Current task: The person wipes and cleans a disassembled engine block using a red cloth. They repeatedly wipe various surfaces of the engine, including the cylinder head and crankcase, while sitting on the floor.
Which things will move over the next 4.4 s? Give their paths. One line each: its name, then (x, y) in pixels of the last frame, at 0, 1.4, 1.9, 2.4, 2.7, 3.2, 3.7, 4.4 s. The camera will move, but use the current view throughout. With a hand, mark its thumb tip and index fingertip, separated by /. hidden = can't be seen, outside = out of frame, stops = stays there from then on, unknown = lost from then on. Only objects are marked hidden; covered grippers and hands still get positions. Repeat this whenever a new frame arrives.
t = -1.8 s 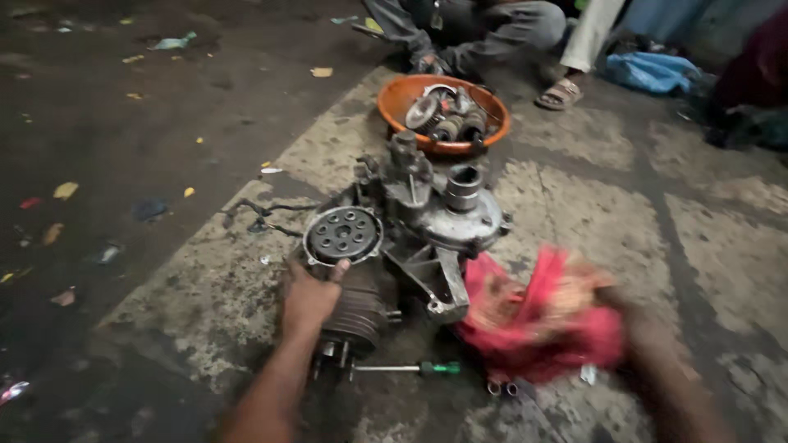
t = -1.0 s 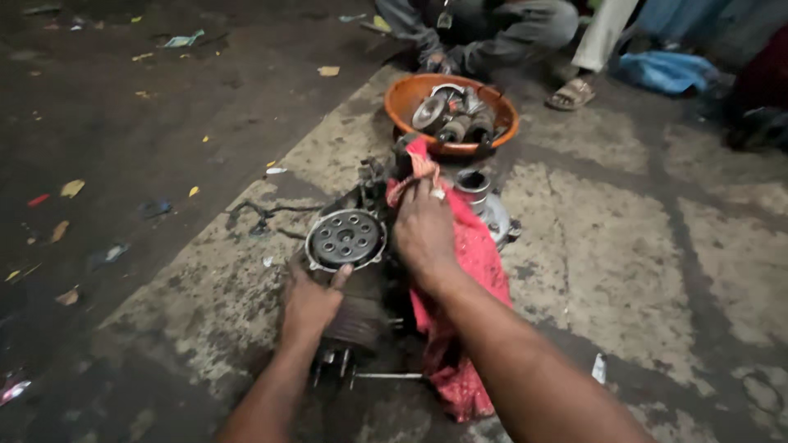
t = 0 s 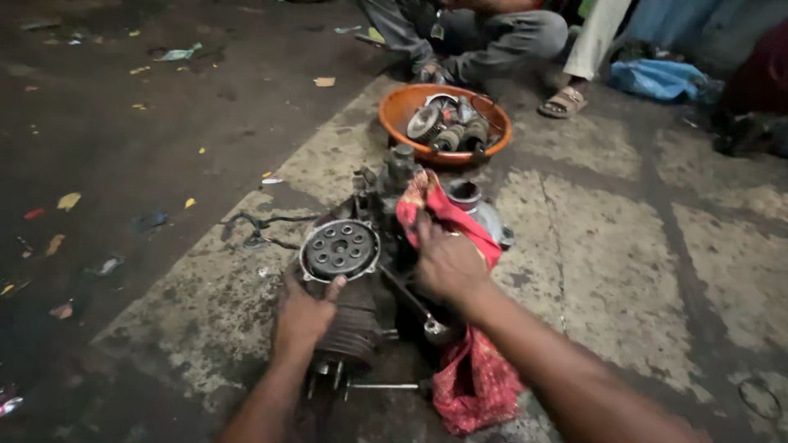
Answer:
red cloth: (465, 314) (475, 353) (503, 439) stops
small dark scrubbing rag: hidden hidden hidden (488, 372) (362, 264) (347, 282) (319, 283) (367, 295)
left hand: (342, 277)/(284, 265) (344, 274)/(290, 267) (345, 274)/(297, 268) (331, 267)/(291, 268) (292, 268)/(293, 275) (287, 273)/(299, 280) (285, 273)/(297, 288) (290, 276)/(299, 287)
right hand: (421, 248)/(423, 212) (470, 289)/(470, 274) (598, 399)/(603, 399) (502, 382)/(487, 350) (376, 284)/(350, 256) (367, 287)/(342, 274) (343, 280)/(314, 276) (381, 297)/(350, 283)

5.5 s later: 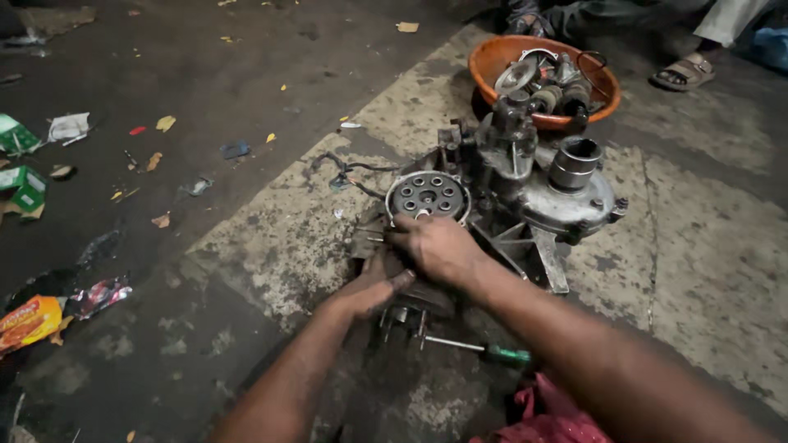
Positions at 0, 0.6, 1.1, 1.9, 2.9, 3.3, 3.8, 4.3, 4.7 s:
small dark scrubbing rag: (396, 246) (416, 233) (440, 229) (443, 237) (447, 239) (445, 244) (484, 195) (460, 219) (458, 231)
left hand: (415, 274)/(397, 240) (416, 268)/(384, 238) (419, 277)/(382, 240) (417, 280)/(382, 241) (420, 281)/(374, 239) (421, 277)/(386, 237) (418, 228)/(406, 213) (436, 265)/(387, 218) (436, 264)/(389, 218)
right hand: (423, 247)/(399, 233) (425, 244)/(424, 237) (446, 234)/(434, 228) (447, 238)/(435, 226) (455, 254)/(438, 235) (455, 246)/(445, 237) (498, 205)/(494, 184) (473, 220)/(454, 212) (464, 239)/(450, 214)

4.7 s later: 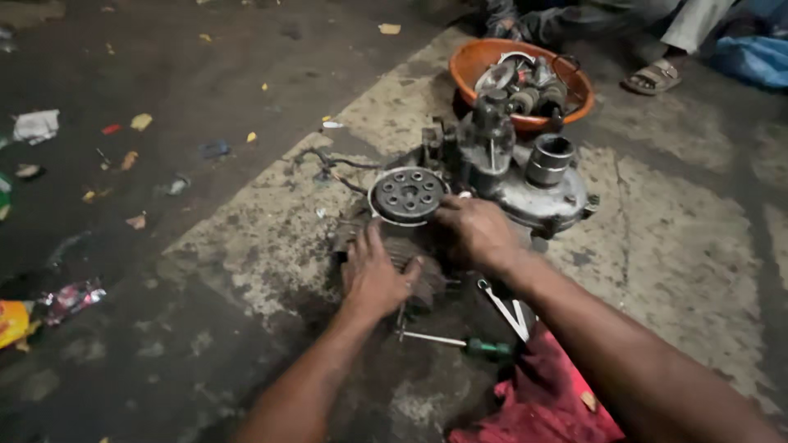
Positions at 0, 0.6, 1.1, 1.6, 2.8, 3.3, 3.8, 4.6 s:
small dark scrubbing rag: (443, 229) (451, 224) (452, 219) (448, 224) (492, 204) (437, 213) (483, 191) (520, 170)
right hand: (449, 237)/(435, 213) (456, 243)/(443, 208) (457, 216)/(443, 208) (470, 206)/(453, 201) (484, 206)/(492, 190) (451, 214)/(450, 212) (466, 200)/(477, 183) (508, 191)/(509, 172)

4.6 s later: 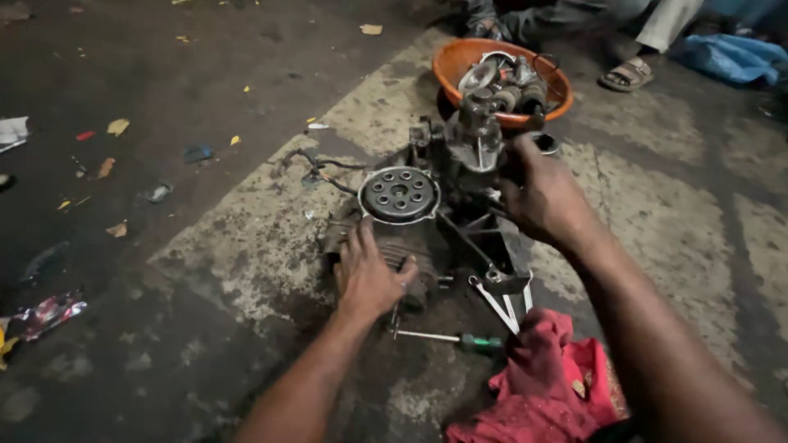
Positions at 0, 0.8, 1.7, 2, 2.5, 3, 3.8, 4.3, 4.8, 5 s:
small dark scrubbing rag: (511, 167) (440, 217) (523, 202) (485, 216) (479, 187) (443, 184) (462, 214) (461, 207) (444, 213) (484, 240)
right hand: (499, 189)/(500, 170) (447, 223)/(433, 214) (521, 219)/(505, 205) (500, 238)/(479, 217) (490, 198)/(479, 181) (457, 191)/(447, 173) (472, 213)/(453, 201) (472, 220)/(463, 217) (468, 219)/(462, 211) (495, 244)/(484, 239)

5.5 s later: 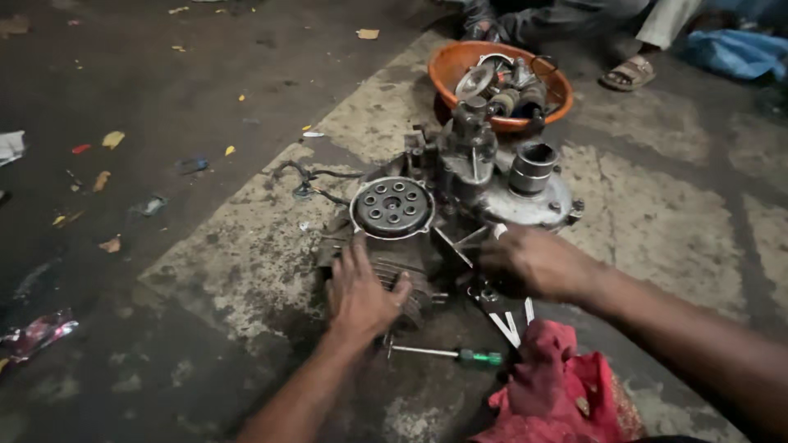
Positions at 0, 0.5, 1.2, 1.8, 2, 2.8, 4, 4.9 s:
small dark scrubbing rag: (488, 263) (451, 229) (484, 258) (441, 219) (473, 254) (472, 267) (448, 243) (524, 275)
right hand: (488, 265)/(476, 255) (475, 257)/(459, 240) (486, 274)/(472, 255) (466, 231)/(457, 220) (481, 255)/(459, 241) (483, 263)/(460, 251) (460, 254)/(457, 247) (537, 291)/(503, 261)

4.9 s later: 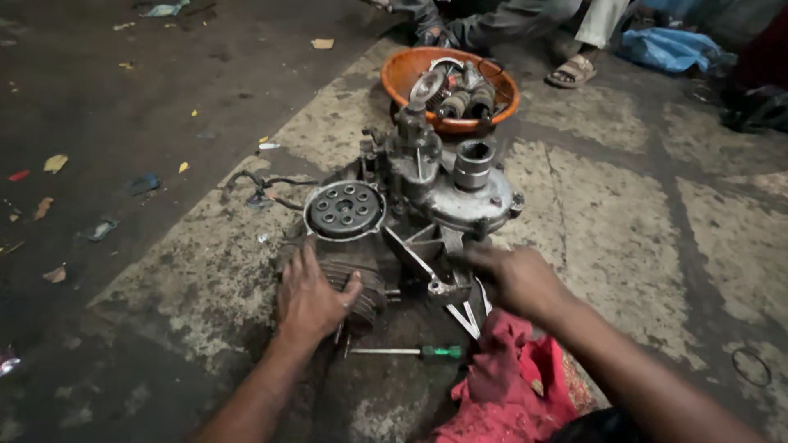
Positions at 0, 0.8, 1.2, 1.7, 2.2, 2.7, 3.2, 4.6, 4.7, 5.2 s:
small dark scrubbing rag: (475, 263) (438, 239) (443, 243) (468, 242) (412, 239) (404, 257) (450, 242) (359, 243) (353, 254) (339, 248)
left hand: (355, 277)/(306, 237) (362, 277)/(310, 235) (365, 277)/(311, 235) (364, 276)/(309, 234) (362, 278)/(308, 234) (360, 278)/(306, 236) (347, 276)/(294, 246) (330, 295)/(298, 233) stops
right hand: (488, 278)/(454, 252) (434, 248)/(439, 237) (439, 251)/(443, 247) (456, 242)/(463, 238) (421, 245)/(422, 238) (394, 265)/(403, 258) (449, 260)/(450, 236) (367, 253)/(353, 235) (360, 258)/(345, 247) (350, 252)/(331, 246)

